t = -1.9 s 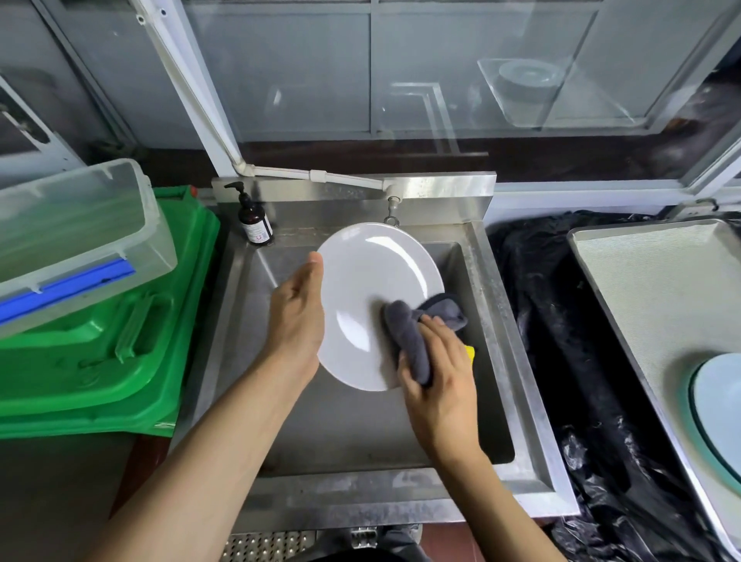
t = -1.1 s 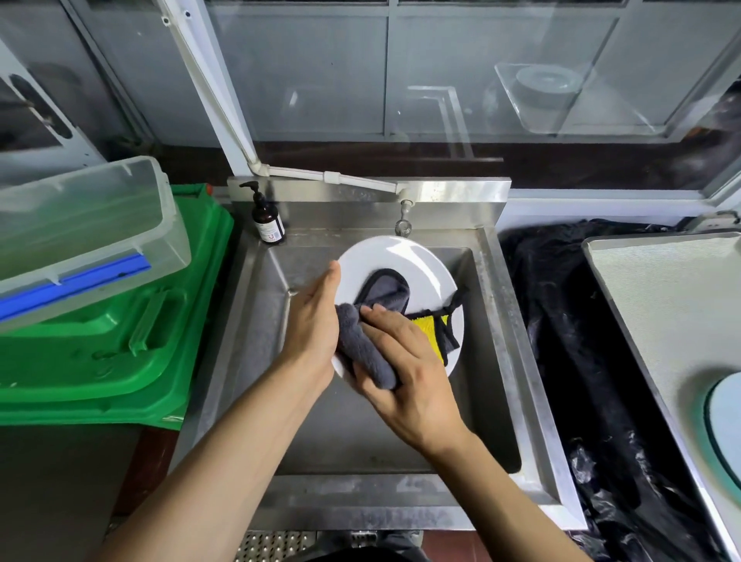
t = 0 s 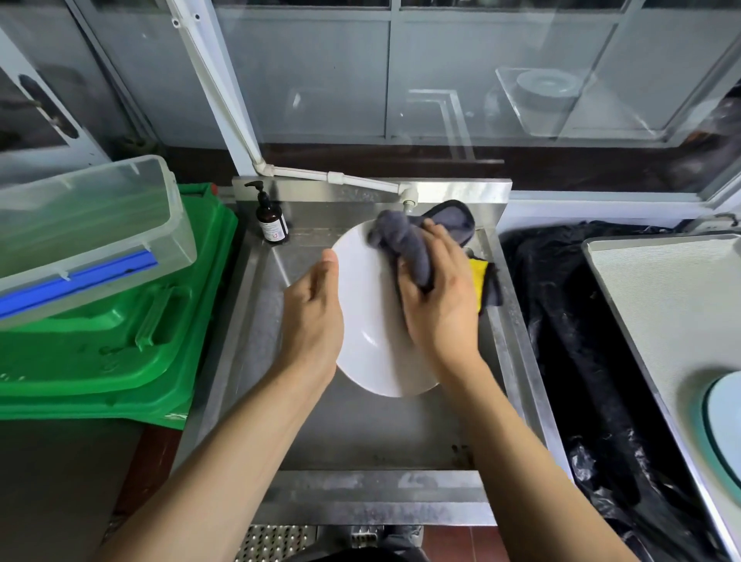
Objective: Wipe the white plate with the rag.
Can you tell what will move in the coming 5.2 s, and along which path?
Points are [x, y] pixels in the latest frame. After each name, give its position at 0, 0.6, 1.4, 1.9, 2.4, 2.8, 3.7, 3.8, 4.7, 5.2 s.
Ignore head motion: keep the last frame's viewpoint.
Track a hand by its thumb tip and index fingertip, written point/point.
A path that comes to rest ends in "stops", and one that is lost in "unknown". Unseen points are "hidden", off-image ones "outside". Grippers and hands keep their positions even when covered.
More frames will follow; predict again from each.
white plate: [391, 307] [383, 303] [375, 284] [384, 301] [402, 295] [401, 307] [387, 307] [388, 301] [385, 285] [381, 295]
grey and yellow rag: [428, 248] [423, 280] [374, 335] [460, 303] [485, 327] [481, 306] [381, 251] [381, 263] [454, 279] [397, 275]
left hand: [325, 249]/[348, 272] [328, 239]/[357, 254] [300, 236]/[314, 239] [321, 271]/[331, 288] [334, 258]/[353, 262] [350, 257]/[374, 260] [358, 256]/[376, 258] [357, 255]/[383, 260] [332, 239]/[351, 239] [335, 252]/[353, 256]
right hand: [403, 267]/[412, 234] [407, 298]/[417, 268] [361, 358]/[367, 327] [437, 305]/[447, 291] [467, 304]/[471, 293] [488, 293]/[485, 285] [381, 284]/[380, 253] [378, 292]/[378, 264] [457, 280]/[453, 268] [388, 302]/[398, 260]

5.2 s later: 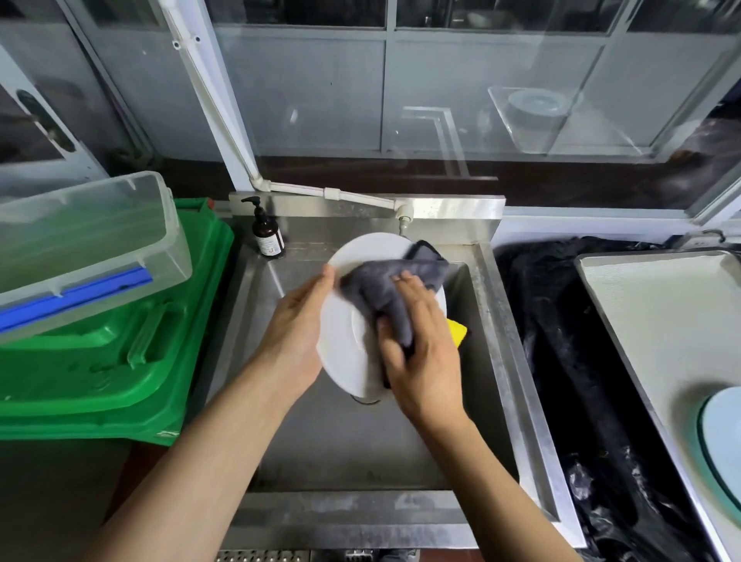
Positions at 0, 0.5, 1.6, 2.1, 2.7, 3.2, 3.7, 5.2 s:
white plate: [377, 315] [385, 333] [372, 282] [386, 307] [391, 305] [398, 326] [438, 368] [448, 363]
grey and yellow rag: [394, 294] [399, 283] [387, 349] [415, 285] [377, 329] [433, 356] [540, 404] [518, 450]
left hand: [332, 272]/[350, 276] [352, 279]/[369, 282] [309, 241]/[328, 244] [349, 258]/[371, 265] [343, 264]/[362, 284] [358, 283]/[367, 286] [412, 318]/[415, 320] [411, 346]/[405, 317]
right hand: [385, 322]/[395, 280] [408, 289]/[406, 262] [392, 381]/[391, 346] [417, 305]/[421, 274] [366, 371]/[363, 332] [449, 374]/[457, 339] [550, 391]/[566, 392] [522, 380]/[517, 377]

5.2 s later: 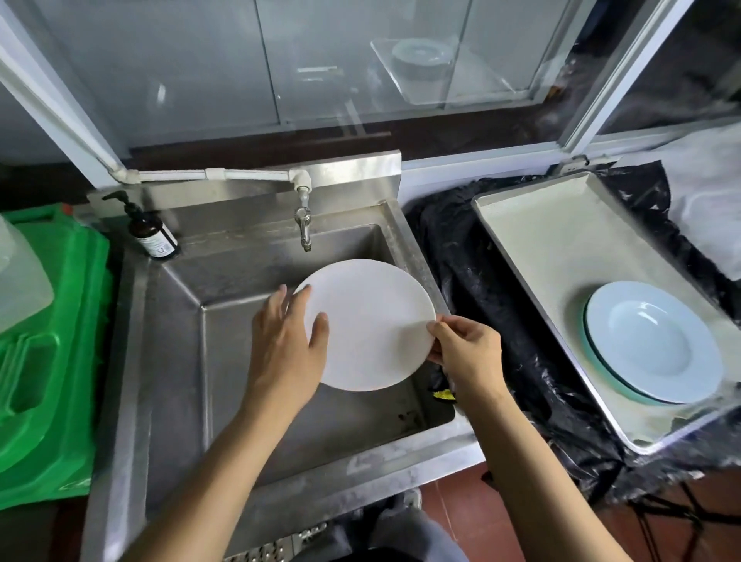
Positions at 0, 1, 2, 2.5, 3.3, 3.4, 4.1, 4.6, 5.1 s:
white plate: [364, 324] [536, 277] [560, 244] stops
left hand: [319, 316]/[309, 289] [510, 247]/[523, 238] [566, 222]/[561, 219] [555, 238]/[562, 228] [448, 299]/[462, 287] [418, 312]/[432, 301] [304, 357]/[314, 344] [303, 334]/[305, 321] [304, 330]/[302, 318]
right hand: [432, 323]/[426, 322] [623, 270]/[602, 271] [615, 239]/[605, 242] [609, 242]/[602, 231] [505, 287]/[494, 276] [477, 299]/[467, 287] [379, 343]/[370, 335] [369, 311]/[370, 303] [369, 314]/[370, 308]

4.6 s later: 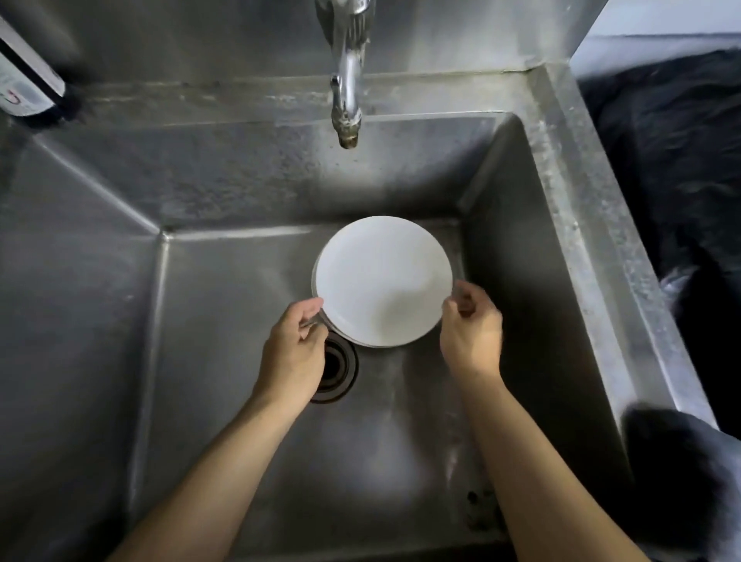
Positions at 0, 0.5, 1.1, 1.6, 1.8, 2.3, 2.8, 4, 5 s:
white plate: [383, 280] [383, 285] [315, 351] [288, 410] [281, 402] [290, 384] [355, 455] hidden hidden
grey and yellow rag: [683, 481] [683, 481] [683, 481] [683, 481] [683, 481] [683, 481] [636, 478] [559, 277] [222, 254]
left hand: [318, 326]/[325, 300] [321, 314]/[321, 290] [247, 410]/[230, 384] [219, 467]/[216, 448] [201, 457]/[204, 437] [159, 388]/[204, 375] [148, 418]/[228, 435] unknown
right hand: [452, 300]/[454, 281] [448, 302]/[450, 289] [395, 330]/[397, 316] [361, 363]/[365, 364] [369, 383]/[372, 369] [402, 464]/[425, 440] outside unknown

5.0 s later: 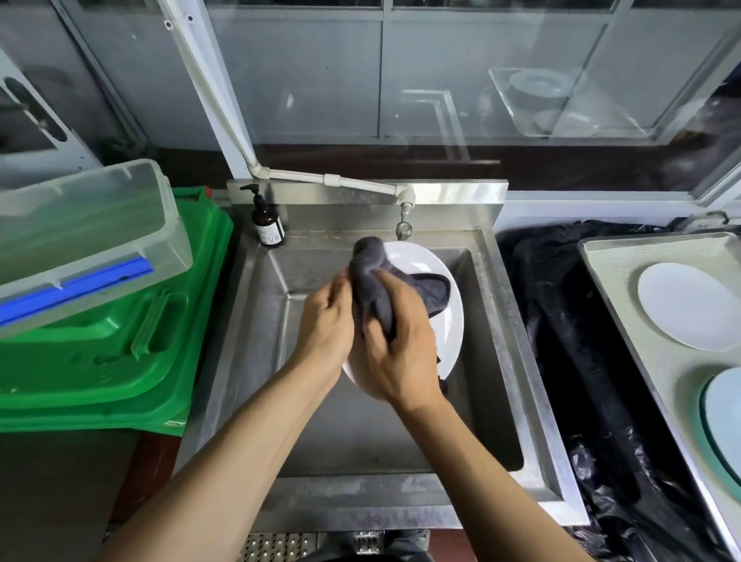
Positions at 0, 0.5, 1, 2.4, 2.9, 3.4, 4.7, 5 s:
white plate: [403, 321] [396, 306] [386, 303] [399, 321] [396, 316] [389, 306] [361, 286] [369, 282]
grey and yellow rag: [389, 290] [381, 299] [398, 311] [411, 263] [399, 274] [372, 321] [406, 314] [379, 331]
left hand: [344, 271]/[367, 291] [337, 258]/[361, 276] [325, 255]/[346, 277] [343, 266]/[362, 286] [338, 261]/[363, 280] [327, 249]/[345, 274] [291, 231]/[311, 242] [294, 238]/[309, 243]
right hand: [371, 309]/[372, 275] [366, 320]/[364, 283] [385, 328]/[391, 295] [396, 289]/[401, 251] [378, 308]/[379, 270] [360, 361]/[351, 321] [402, 349]/[404, 314] [369, 359]/[377, 323]

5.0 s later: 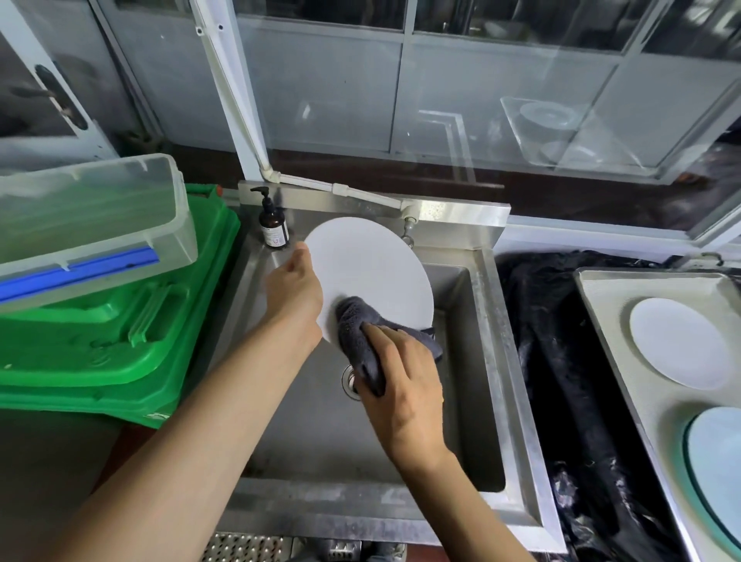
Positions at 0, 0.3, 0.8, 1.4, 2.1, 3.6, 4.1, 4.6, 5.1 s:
white plate: [367, 290] [363, 289] [385, 307] [384, 303] [376, 334] [388, 301] [385, 325] [385, 322] [385, 306]
grey and yellow rag: [373, 338] [377, 330] [447, 356] [456, 360] [403, 288] [377, 305] [402, 279] [394, 274] [393, 298]
left hand: [299, 241]/[313, 247] [309, 242]/[317, 258] [327, 287]/[336, 293] [329, 254]/[348, 261] [363, 275]/[379, 278] [338, 253]/[361, 266] [357, 272]/[374, 282] [355, 269]/[371, 272] [348, 255]/[366, 267]
right hand: [360, 364]/[371, 330] [381, 345]/[378, 313] [431, 324]/[441, 308] [461, 318]/[464, 315] [399, 292]/[399, 259] [355, 338]/[360, 290] [392, 299]/[394, 263] [382, 299]/[382, 260] [374, 326]/[383, 287]

